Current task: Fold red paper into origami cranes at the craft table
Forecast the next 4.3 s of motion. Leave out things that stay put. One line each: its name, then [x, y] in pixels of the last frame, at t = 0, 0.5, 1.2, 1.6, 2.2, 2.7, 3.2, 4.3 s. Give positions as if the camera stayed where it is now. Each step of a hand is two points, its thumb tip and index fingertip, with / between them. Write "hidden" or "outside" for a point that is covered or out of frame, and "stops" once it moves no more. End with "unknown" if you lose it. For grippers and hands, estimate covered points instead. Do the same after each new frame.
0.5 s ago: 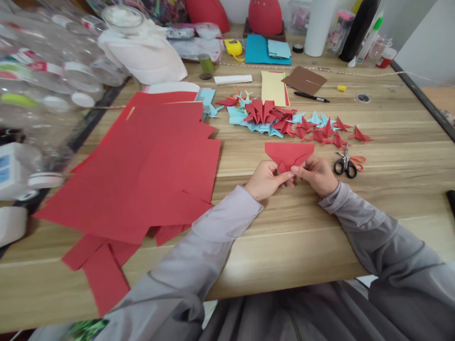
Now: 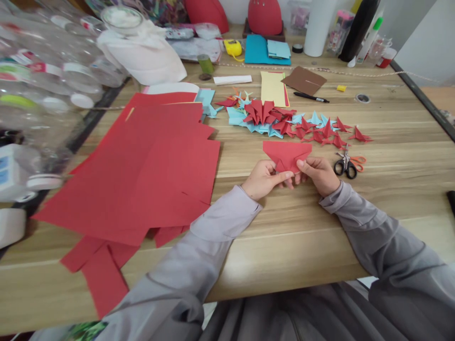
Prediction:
folded red origami paper: [287, 155] [292, 156] [295, 160] stops
right hand: [295, 163]/[297, 178] [289, 173]/[295, 178] [291, 170]/[294, 169] [294, 165]/[294, 172] [301, 156]/[299, 171] [312, 147]/[304, 174] [298, 161]/[297, 174] [297, 158]/[296, 175]

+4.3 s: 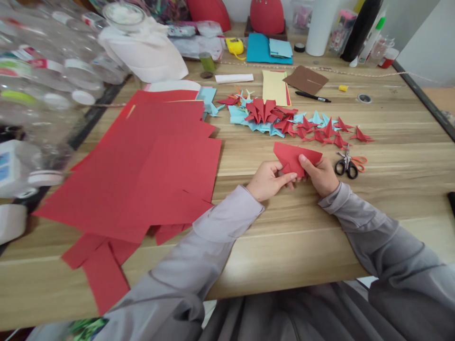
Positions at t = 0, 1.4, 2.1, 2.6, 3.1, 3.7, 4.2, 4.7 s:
folded red origami paper: [295, 159] [294, 158] [293, 159] [290, 158] [297, 153] [290, 149] [296, 159] [296, 166]
left hand: [302, 176]/[296, 177] [297, 165]/[288, 169] [289, 153]/[286, 171] [284, 149]/[284, 167] [277, 155]/[271, 141] [279, 154]/[276, 156] [288, 160]/[284, 155] [287, 157]/[283, 156]
right hand: [298, 158]/[297, 174] [288, 175]/[294, 182] [287, 175]/[292, 182] [290, 169]/[292, 178] [301, 155]/[299, 170] [313, 150]/[305, 162] [299, 162]/[301, 162] [295, 168]/[295, 162]

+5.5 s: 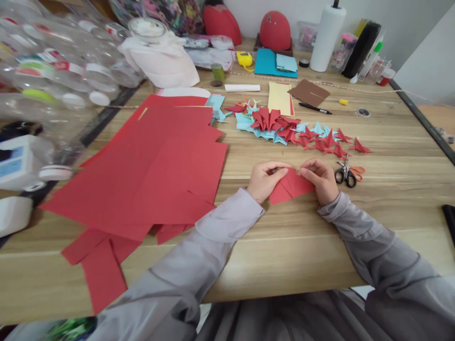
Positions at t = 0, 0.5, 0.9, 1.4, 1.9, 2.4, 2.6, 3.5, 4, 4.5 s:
folded red origami paper: [291, 185] [294, 174] [295, 175] [294, 172] [294, 173] [294, 180] stops
left hand: [290, 169]/[292, 168] [289, 170]/[289, 158] [291, 172]/[293, 165] [291, 174]/[292, 164] [291, 175]/[292, 165] [294, 172]/[291, 172] [295, 173]/[290, 174] [295, 170]/[285, 170] [289, 163]/[288, 169] [292, 169]/[282, 166]

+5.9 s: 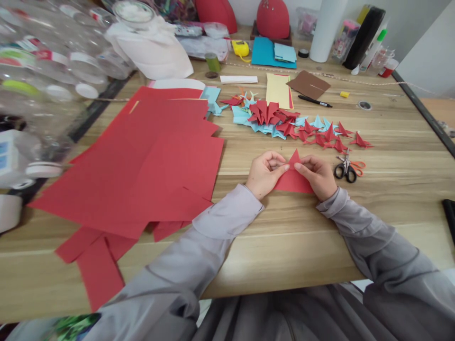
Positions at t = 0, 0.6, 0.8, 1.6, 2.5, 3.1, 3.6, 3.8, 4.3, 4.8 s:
folded red origami paper: [294, 176] [294, 180] [294, 180] [291, 179] [290, 183] [288, 187] [290, 189] [290, 189] [290, 187] [295, 167]
left hand: [293, 166]/[284, 163] [298, 174]/[287, 164] [300, 174]/[287, 164] [293, 162]/[290, 165] [296, 170]/[292, 169] [292, 161]/[283, 175] [292, 161]/[287, 174] [293, 170]/[289, 174] [297, 171]/[287, 176] [288, 158]/[284, 158]
right hand: [295, 164]/[297, 166] [293, 168]/[296, 172] [299, 161]/[300, 174] [295, 164]/[296, 174] [293, 168]/[297, 178] [289, 173]/[297, 183] [290, 173]/[298, 183] [291, 172]/[299, 183] [296, 167]/[300, 182] [292, 175]/[290, 168]

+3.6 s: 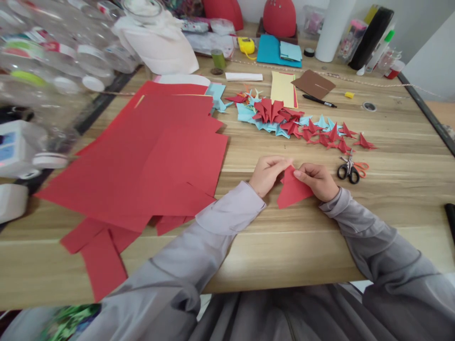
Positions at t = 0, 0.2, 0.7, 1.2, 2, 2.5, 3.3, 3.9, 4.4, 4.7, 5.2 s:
folded red origami paper: [293, 188] [293, 188] [294, 186] [299, 167] [306, 166] [308, 170] [305, 167] stops
left hand: [296, 160]/[290, 173] [297, 169]/[293, 173] [301, 170]/[291, 175] [292, 157]/[287, 157] [297, 169]/[294, 163] [301, 180]/[302, 163] [300, 172]/[295, 170] [299, 171]/[296, 171] [300, 172]/[296, 173] [299, 171]/[296, 171] [299, 168]/[295, 168]
right hand: [293, 172]/[300, 182] [295, 171]/[302, 182] [300, 166]/[303, 181] [295, 174]/[294, 167] [297, 169]/[298, 164] [299, 171]/[303, 169] [298, 167]/[300, 169] [294, 173]/[297, 170] [294, 172]/[298, 170] [300, 164]/[298, 169] [295, 171]/[296, 168]

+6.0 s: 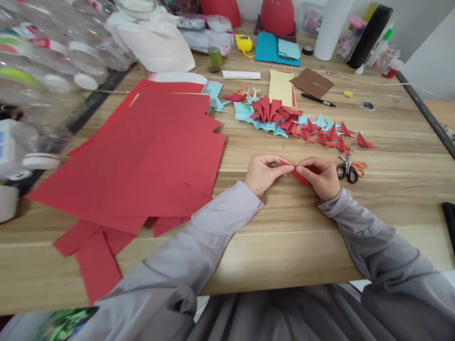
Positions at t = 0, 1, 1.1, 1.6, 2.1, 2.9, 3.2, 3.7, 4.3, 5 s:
left hand: [297, 168]/[292, 167] [297, 166]/[292, 169] [297, 166]/[292, 168] [298, 169]/[294, 168] [298, 169]/[294, 168] [296, 167]/[290, 168] [295, 166]/[289, 167] [301, 176]/[295, 177] [304, 175]/[284, 166] [304, 174]/[296, 173]
right hand: [294, 171]/[296, 168] [293, 170]/[296, 168] [294, 170]/[296, 169] [293, 171]/[296, 170] [293, 172]/[295, 169] [296, 169]/[294, 172] [300, 163]/[294, 170] [292, 173]/[291, 170] [301, 163]/[304, 174] [299, 163]/[307, 179]

